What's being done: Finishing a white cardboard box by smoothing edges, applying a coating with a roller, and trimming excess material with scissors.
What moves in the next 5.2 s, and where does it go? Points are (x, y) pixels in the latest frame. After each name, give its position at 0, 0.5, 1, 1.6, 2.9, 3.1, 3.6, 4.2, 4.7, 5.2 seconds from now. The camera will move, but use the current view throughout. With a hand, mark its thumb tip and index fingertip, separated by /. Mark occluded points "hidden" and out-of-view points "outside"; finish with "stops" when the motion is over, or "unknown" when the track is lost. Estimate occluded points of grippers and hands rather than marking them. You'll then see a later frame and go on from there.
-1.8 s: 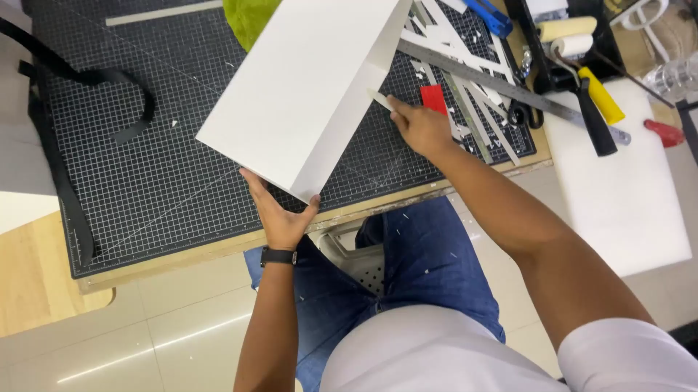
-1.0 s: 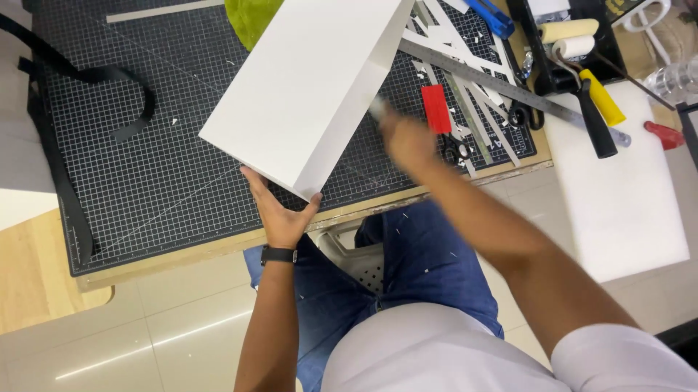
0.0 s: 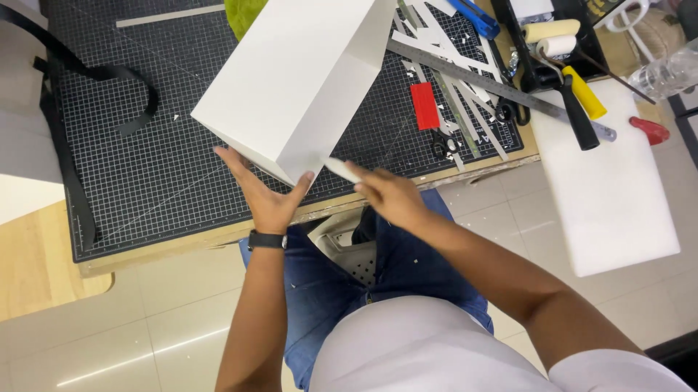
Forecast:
white open cardboard box: (300, 87) (279, 125) (277, 123) (278, 124) (276, 126) (276, 126) (283, 128) (281, 136) (279, 162) (278, 162)
white bone folder: (347, 173) (351, 197) (349, 207) (399, 55) (386, 94) (390, 76) (356, 202) (405, 190) (429, 171) (411, 163)
left hand: (310, 174)/(213, 150) (260, 186)/(218, 204) (301, 185)/(295, 129) (303, 197)/(306, 128) (302, 201)/(305, 133) (299, 197)/(306, 132) (299, 194)/(306, 129) (317, 229)/(323, 209) (384, 152)/(380, 143) (374, 188)/(377, 150)
right hand: (357, 187)/(350, 171) (371, 205)/(349, 188) (367, 211)/(344, 207) (400, 66)/(399, 44) (384, 90)/(386, 75) (394, 87)/(390, 67) (381, 214)/(368, 213) (413, 200)/(401, 182) (431, 168)/(431, 148) (409, 165)/(412, 144)

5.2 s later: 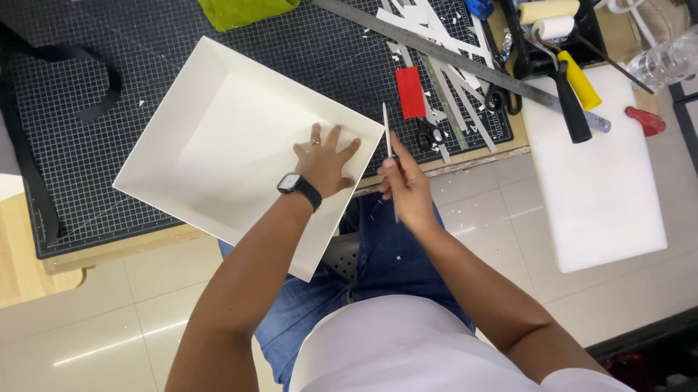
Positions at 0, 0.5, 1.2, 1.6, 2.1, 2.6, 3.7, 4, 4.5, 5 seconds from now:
white open cardboard box: (251, 155) (249, 157) (248, 153) (248, 153) (248, 153) (250, 157) (205, 189) (206, 187) (230, 165) (233, 161)
white bone folder: (390, 158) (398, 125) (402, 123) (383, 167) (394, 132) (404, 164) (354, 233) (364, 213) (395, 153) (392, 146)
left hand: (354, 183)/(358, 142) (353, 184)/(358, 143) (353, 182)/(357, 143) (353, 182)/(357, 142) (352, 183)/(357, 143) (388, 153)/(365, 131) (308, 263)/(318, 236) (317, 258)/(330, 233) (351, 186)/(357, 162) (319, 196)/(324, 153)
right hand: (389, 161)/(392, 138) (404, 141)/(403, 120) (415, 143)/(407, 118) (381, 166)/(388, 141) (403, 148)/(395, 127) (405, 161)/(400, 147) (360, 234)/(359, 217) (383, 226)/(370, 199) (409, 172)/(402, 145) (406, 167)/(396, 141)

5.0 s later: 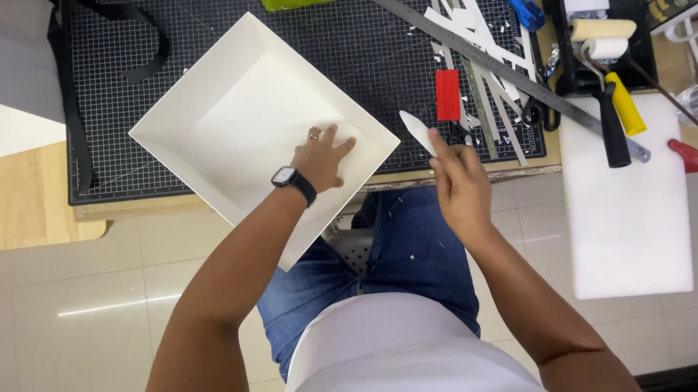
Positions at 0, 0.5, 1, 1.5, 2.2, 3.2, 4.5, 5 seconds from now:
white open cardboard box: (264, 136) (264, 135) (265, 136) (265, 133) (267, 132) (279, 142) (108, 181) (94, 186)
white bone folder: (425, 139) (425, 140) (416, 148) (411, 138) (416, 142) (437, 140) (391, 160) (393, 163)
left hand: (341, 183)/(352, 141) (341, 182)/(352, 139) (342, 183)/(352, 139) (341, 182)/(352, 140) (341, 182)/(352, 141) (387, 219)/(380, 184) (132, 265)/(126, 231) (107, 247)/(97, 227)
right hand: (436, 162)/(431, 135) (432, 158)/(429, 133) (422, 163)/(418, 141) (409, 155)/(416, 130) (418, 154)/(418, 135) (437, 134)/(449, 109) (395, 153)/(390, 139) (396, 156)/(390, 142)

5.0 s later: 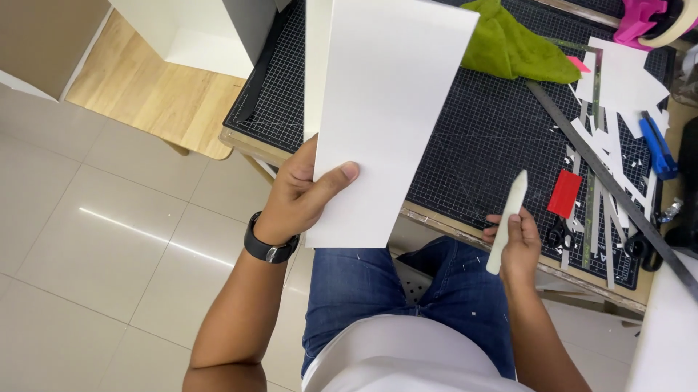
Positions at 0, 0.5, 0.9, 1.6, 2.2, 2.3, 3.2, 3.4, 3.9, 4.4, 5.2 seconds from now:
white open cardboard box: (380, 120) (411, 122) (438, 124) (434, 125) (429, 131) (429, 132) (427, 130) (428, 126) (434, 131) (439, 125) (456, 147)
white bone folder: (507, 222) (560, 192) (563, 239) (577, 132) (544, 14) (537, 8) (562, 109) (547, 145) (544, 246) (530, 200) (534, 225)
left hand: (354, 165)/(355, 148) (427, 109)/(431, 66) (460, 106)/(429, 38) (457, 98)/(425, 32) (452, 96)/(421, 32) (452, 96)/(421, 32) (457, 95)/(428, 33) (456, 96)/(427, 32) (463, 105)/(442, 36) (457, 102)/(424, 42) (379, 271)/(418, 270)
right hand: (515, 218)/(512, 204) (565, 200)/(557, 186) (548, 246)/(520, 225) (555, 115)/(537, 108) (563, 16)/outside (565, 8)/(551, 12) (546, 97)/(537, 72) (541, 137)/(530, 111) (525, 247)/(510, 221) (535, 204)/(536, 181) (535, 175)/(542, 130)

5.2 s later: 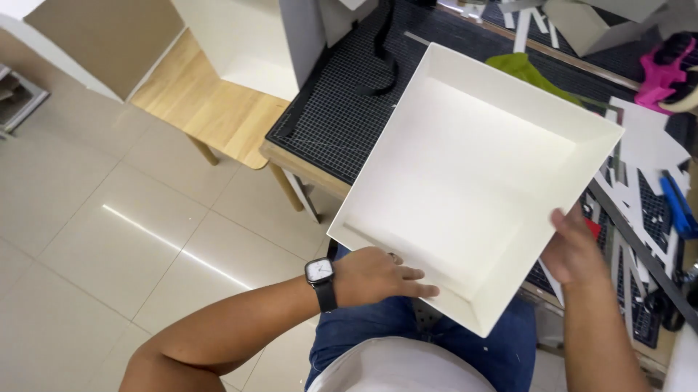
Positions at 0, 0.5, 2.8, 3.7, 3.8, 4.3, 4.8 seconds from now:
white open cardboard box: (474, 185) (253, 211) (292, 70) stops
white box with brown cardboard base: (98, 41) (98, 41) (127, 51) (134, 148) (166, 154) (454, 247) (518, 313)
left hand: (395, 286)/(434, 289) (229, 178)/(253, 164) (96, 28)/(71, 15) (141, 194)/(132, 203) (143, 228)/(144, 238) (323, 253)/(345, 251) (369, 267)/(390, 267)
right hand: (552, 210)/(560, 171) (318, 276)/(361, 186) (293, 167)/(278, 135) (302, 169)/(304, 136) (316, 157)/(320, 132) (566, 185)/(547, 175) outside/(626, 318)

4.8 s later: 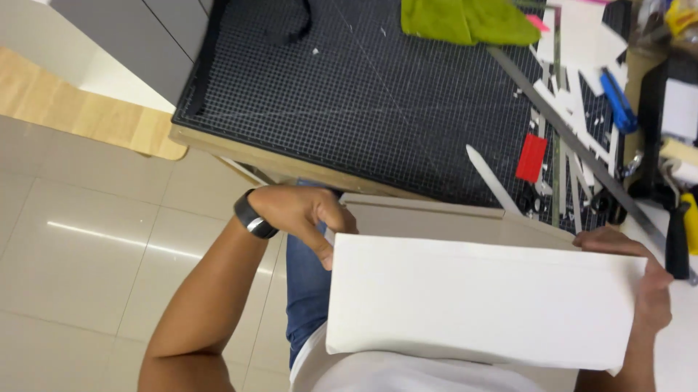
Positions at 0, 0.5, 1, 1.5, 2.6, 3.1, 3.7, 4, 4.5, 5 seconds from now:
white box with brown cardboard base: (485, 283) (479, 292) (477, 291) (473, 298) (475, 291) (508, 165) (423, 169) (408, 159) (385, 135) (402, 130)
left hand: (328, 270)/(350, 262) (295, 309)/(371, 251) (388, 235)/(385, 221) (370, 201)/(373, 208) (480, 342)/(477, 321) (376, 167)/(397, 148) (328, 143)/(355, 144) (338, 130)/(350, 135) (320, 137)/(323, 137) (356, 171)/(336, 163)
right hand: (664, 272)/(587, 246) (618, 291)/(578, 278) (512, 254)/(484, 218) (528, 235)/(504, 217) (559, 333)/(545, 286) (631, 391)/(695, 360) (493, 216)/(482, 205) (480, 163)/(460, 166) (452, 103)/(445, 98) (458, 120)/(458, 100)

